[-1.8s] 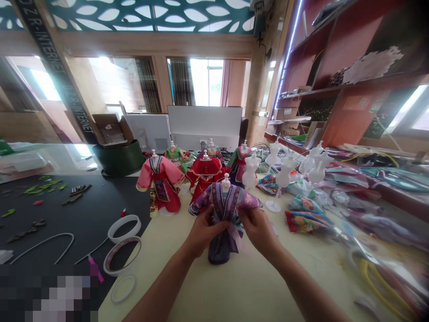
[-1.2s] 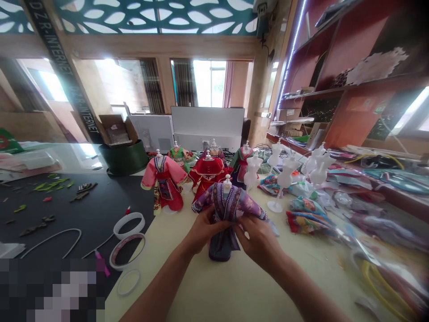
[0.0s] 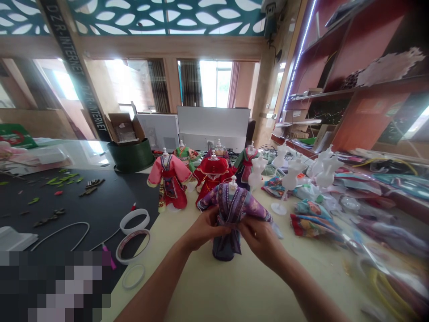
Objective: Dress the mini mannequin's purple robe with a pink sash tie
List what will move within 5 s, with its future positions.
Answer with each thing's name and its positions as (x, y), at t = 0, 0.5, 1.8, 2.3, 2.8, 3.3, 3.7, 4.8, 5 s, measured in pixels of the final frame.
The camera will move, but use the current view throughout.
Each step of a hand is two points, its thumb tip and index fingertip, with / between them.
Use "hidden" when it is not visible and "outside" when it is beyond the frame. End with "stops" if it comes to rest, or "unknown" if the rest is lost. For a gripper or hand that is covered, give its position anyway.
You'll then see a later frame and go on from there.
pink ribbon sash: (232, 225) (232, 225) (228, 230) (229, 234) (230, 234) (230, 232) (231, 233) (235, 244) (238, 240)
left hand: (232, 230)/(234, 211) (233, 228)/(233, 212) (221, 228)/(219, 210) (233, 234)/(231, 252) (235, 234)/(232, 240) (234, 234)/(231, 242) (237, 231)/(236, 242) (238, 234)/(235, 238) (238, 235)/(235, 236)
right hand: (240, 224)/(245, 236) (241, 223)/(245, 235) (235, 229)/(240, 241) (236, 232)/(237, 241) (238, 231)/(237, 236) (242, 232)/(239, 238) (242, 235)/(237, 239) (246, 280)/(240, 282) (254, 248)/(253, 250)

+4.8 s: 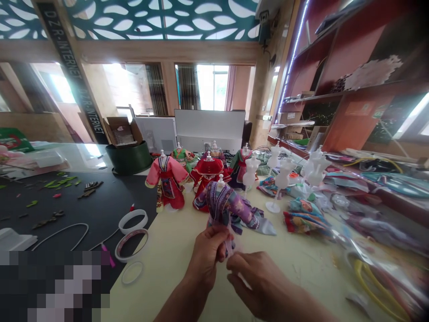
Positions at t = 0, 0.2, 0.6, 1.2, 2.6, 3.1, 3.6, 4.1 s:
pink ribbon sash: (228, 238) (231, 235) (229, 231) (229, 230) (225, 236) (218, 251) (226, 246) (224, 249)
right hand: (237, 271)/(231, 273) (245, 241)/(244, 243) (234, 234)/(235, 242) (233, 227)/(226, 227) (225, 225)/(233, 233) (236, 230)/(233, 241) (227, 229)/(237, 237) (231, 233)/(236, 242)

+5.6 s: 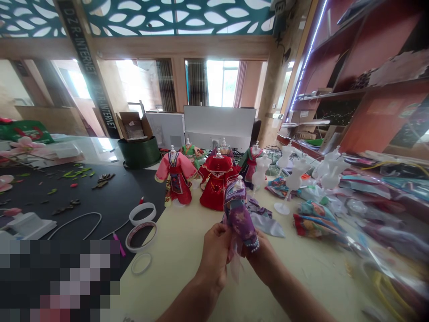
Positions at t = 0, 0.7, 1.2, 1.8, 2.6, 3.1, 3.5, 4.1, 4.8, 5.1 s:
pink ribbon sash: (234, 249) (232, 245) (232, 247) (237, 251) (240, 229) (243, 228) (248, 234) stops
left hand: (239, 222)/(231, 234) (238, 221)/(231, 220) (241, 220)/(237, 229) (248, 229)/(241, 235) (252, 233)/(249, 242) (254, 233)/(252, 239) (255, 232)/(253, 238) (252, 233)/(248, 233) (248, 230)/(249, 237) (248, 230)/(248, 239)
right hand: (240, 236)/(243, 239) (245, 229)/(245, 234) (246, 229)/(248, 235) (259, 205)/(267, 191) (245, 205)/(232, 174) (257, 205)/(249, 175) (265, 250)/(257, 236) (256, 247)/(257, 258) (252, 236)/(244, 230) (253, 232)/(248, 234)

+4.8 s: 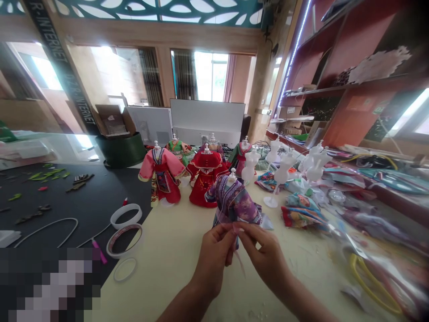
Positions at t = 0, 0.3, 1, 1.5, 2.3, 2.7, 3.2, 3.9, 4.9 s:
pink ribbon sash: (236, 232) (236, 231) (236, 229) (238, 235) (238, 231) (234, 231) (233, 231) (228, 227) (232, 224)
left hand: (237, 226)/(238, 233) (237, 226)/(237, 235) (237, 224)/(233, 235) (238, 224)/(229, 240) (237, 222)/(231, 238) (239, 220)/(231, 240) (243, 222)/(234, 236) (232, 214)/(218, 218) (231, 222)/(229, 232)
right hand: (240, 232)/(233, 226) (242, 228)/(237, 230) (242, 228)/(236, 224) (243, 240)/(241, 249) (239, 229)/(244, 245) (241, 232)/(244, 247) (241, 231)/(245, 243) (249, 227)/(252, 238) (252, 228)/(253, 230)

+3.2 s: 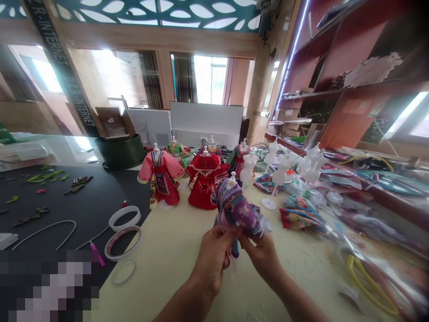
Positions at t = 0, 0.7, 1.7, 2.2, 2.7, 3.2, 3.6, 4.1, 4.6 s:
left hand: (241, 223)/(232, 237) (230, 216)/(216, 220) (229, 223)/(227, 233) (227, 222)/(225, 233) (232, 229)/(230, 232) (227, 228)/(226, 237) (225, 232)/(225, 237) (232, 239)/(231, 248) (231, 229)/(231, 249)
right hand: (239, 233)/(243, 244) (247, 229)/(250, 240) (250, 230)/(251, 232) (251, 230)/(251, 233) (251, 229)/(252, 233) (252, 227)/(253, 234) (253, 229)/(254, 233) (251, 233)/(252, 234) (250, 234)/(252, 238)

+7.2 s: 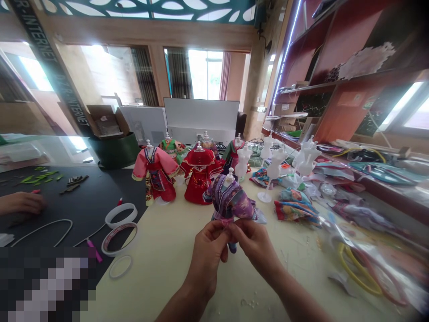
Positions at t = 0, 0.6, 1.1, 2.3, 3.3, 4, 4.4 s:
right hand: (230, 225)/(234, 238) (231, 227)/(232, 238) (229, 223)/(230, 231) (231, 224)/(233, 231) (235, 231)/(230, 232) (236, 235)/(227, 233) (240, 225)/(235, 232)

